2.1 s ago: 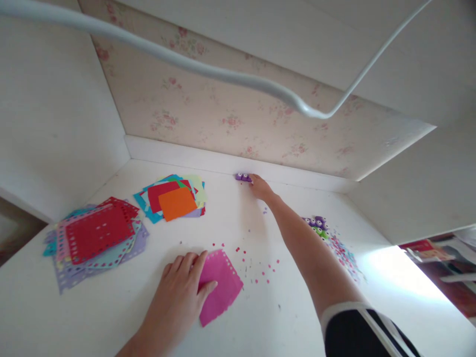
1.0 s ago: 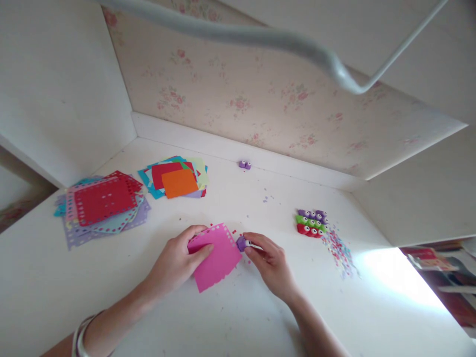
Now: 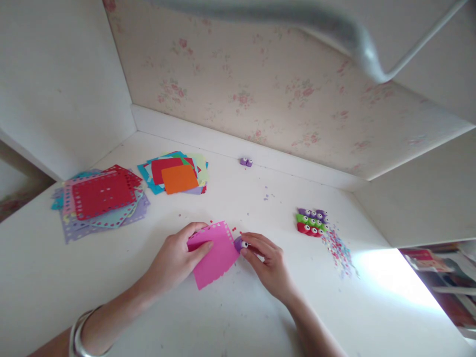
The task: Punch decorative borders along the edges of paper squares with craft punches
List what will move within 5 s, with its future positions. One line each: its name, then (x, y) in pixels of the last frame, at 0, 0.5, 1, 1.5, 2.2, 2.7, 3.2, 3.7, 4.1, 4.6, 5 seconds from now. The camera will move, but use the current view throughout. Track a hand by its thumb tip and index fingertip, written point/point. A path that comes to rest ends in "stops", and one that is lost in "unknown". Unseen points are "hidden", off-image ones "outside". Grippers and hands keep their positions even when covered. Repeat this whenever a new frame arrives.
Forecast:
pink paper square: (213, 255) (214, 257) (213, 256) (215, 258) (215, 252) (216, 250) (215, 252) (210, 242) (224, 256) stops
purple craft punch: (239, 244) (237, 246) (233, 249) (230, 250) (227, 247) (228, 245) (228, 247) (240, 239) (251, 233) (276, 233) (322, 204)
left hand: (209, 240)/(209, 228) (210, 243)/(212, 230) (210, 242)/(212, 231) (212, 249)/(217, 231) (221, 270)/(225, 252) (221, 268)/(225, 252) (229, 263)/(232, 241) (241, 265)/(248, 244) (223, 261)/(230, 247) (217, 255)/(222, 240) (221, 251)/(220, 234)
right hand: (245, 251)/(239, 241) (243, 254)/(236, 244) (241, 257)/(233, 248) (239, 260)/(232, 245) (242, 260)/(232, 251) (240, 261)/(231, 253) (236, 257)/(233, 265) (238, 260)/(235, 265) (256, 242)/(251, 233) (276, 239)/(269, 234) (320, 207)/(318, 204)

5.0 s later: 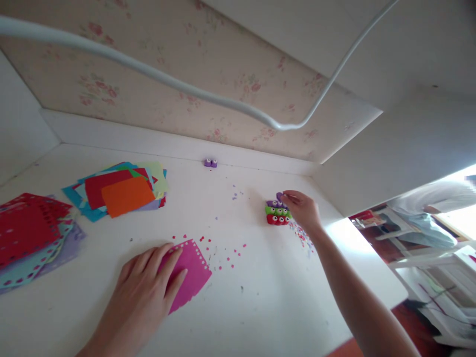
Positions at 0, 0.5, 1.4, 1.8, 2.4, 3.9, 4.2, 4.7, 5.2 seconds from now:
pink paper square: (187, 274) (185, 273) (178, 269) (180, 269) (181, 268) (180, 272) (180, 274) (182, 276) (186, 269)
purple craft punch: (214, 164) (214, 164) (219, 177) (220, 239) (214, 248) (211, 249) (207, 256) (201, 259) (202, 258)
left hand: (184, 271)/(183, 251) (182, 269)/(182, 247) (171, 257)/(171, 241) (176, 257)/(177, 250) (176, 256)/(179, 249) (176, 261)/(179, 252) (177, 262)/(179, 250) (176, 266)/(179, 242) (194, 292)/(198, 268)
right hand: (282, 198)/(281, 195) (284, 194)/(280, 193) (220, 178)/(215, 176) (226, 242)/(222, 235) (218, 255)/(216, 248) (218, 256)/(213, 249) (216, 262)/(206, 254) (213, 266)/(204, 260) (214, 267)/(204, 260)

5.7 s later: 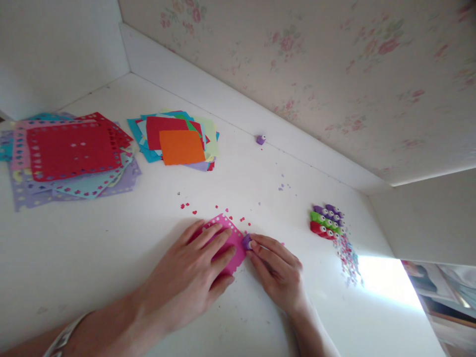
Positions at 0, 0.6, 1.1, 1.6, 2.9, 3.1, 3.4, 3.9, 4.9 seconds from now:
pink paper square: (228, 244) (228, 249) (230, 252) (228, 256) (214, 240) (215, 225) (217, 228) (225, 240) (225, 242)
purple craft punch: (248, 242) (246, 242) (271, 228) (341, 210) (325, 204) stops
purple craft punch: (260, 140) (260, 140) (260, 140) (260, 140) (262, 138) (263, 146) (264, 171) (261, 225) (255, 228)
left hand: (235, 273)/(239, 250) (237, 273)/(240, 252) (235, 276)/(241, 256) (225, 256)/(233, 236) (207, 225)/(212, 216) (216, 215)/(216, 213) (220, 218)/(220, 214) (229, 231)/(223, 229) (227, 235)/(224, 233)
right hand: (254, 255)/(249, 247) (253, 256)/(245, 257) (282, 240)/(279, 227) (357, 215)/(350, 204) (258, 143)/(260, 135) (260, 144)/(262, 140) (267, 175)/(266, 169) (267, 237)/(268, 224) (262, 239)/(259, 228)

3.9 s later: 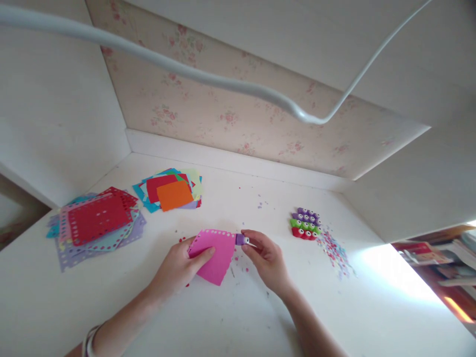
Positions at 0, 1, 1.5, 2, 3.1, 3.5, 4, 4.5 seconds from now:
pink paper square: (213, 256) (214, 258) (214, 257) (215, 259) (220, 273) stops
purple craft punch: (241, 239) (238, 242) (237, 243) (236, 247) (229, 251) (228, 251) (231, 250) (255, 245)
left hand: (214, 247)/(213, 249) (214, 251)/(214, 252) (215, 249)/(214, 251) (216, 251)/(217, 251) (219, 272)/(221, 255) (219, 272)/(222, 256) (219, 272)/(223, 261) (218, 272)/(224, 263)
right hand: (244, 246)/(243, 236) (242, 248)/(238, 241) (241, 250)/(238, 244) (238, 252)/(235, 246) (234, 248)/(228, 249) (232, 248)/(226, 250) (232, 247)/(227, 251) (260, 241)/(256, 238)

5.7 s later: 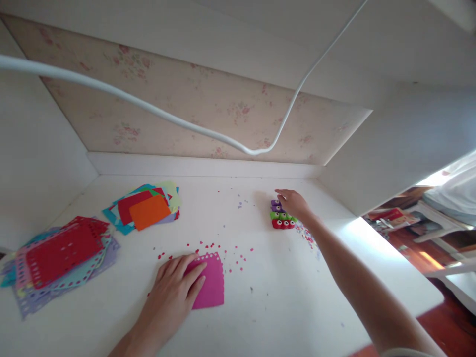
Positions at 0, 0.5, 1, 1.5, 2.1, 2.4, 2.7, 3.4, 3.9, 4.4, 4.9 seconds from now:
left hand: (199, 277)/(207, 264) (199, 278)/(207, 267) (195, 271)/(200, 264) (197, 270)/(200, 264) (177, 254)/(179, 250) (175, 259)/(175, 246) (176, 259)/(178, 248) (174, 263)/(183, 255) (178, 259)/(184, 254) (182, 261)/(186, 257) (182, 261)/(187, 259)
right hand: (280, 197)/(273, 194) (268, 244)/(262, 241) (266, 248)/(275, 266) (266, 247)/(275, 266) (266, 248)/(274, 266) (265, 248)/(272, 265) (263, 249)/(270, 266) (262, 250)/(268, 267) (262, 250)/(268, 267) (262, 250)/(268, 267) (264, 248)/(265, 262)

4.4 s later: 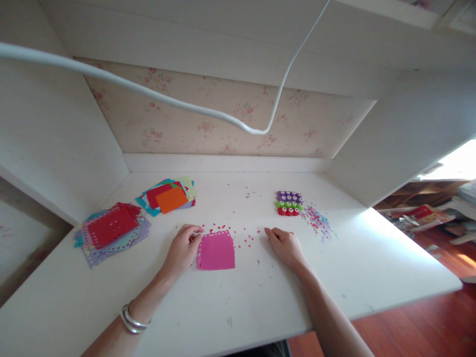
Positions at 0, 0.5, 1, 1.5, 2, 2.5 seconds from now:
pink paper square: (216, 251) (216, 251) (216, 251) (216, 251) (215, 251) (132, 209)
left hand: (200, 234)/(203, 232) (200, 234)/(203, 234) (201, 235)/(204, 235) (201, 234)/(204, 234) (209, 247)/(210, 232) (137, 208)/(128, 208)
right hand: (268, 229)/(273, 244) (269, 228)/(271, 241) (268, 229)/(271, 243) (267, 229)/(273, 244) (267, 228)/(272, 243) (138, 283)/(145, 263)

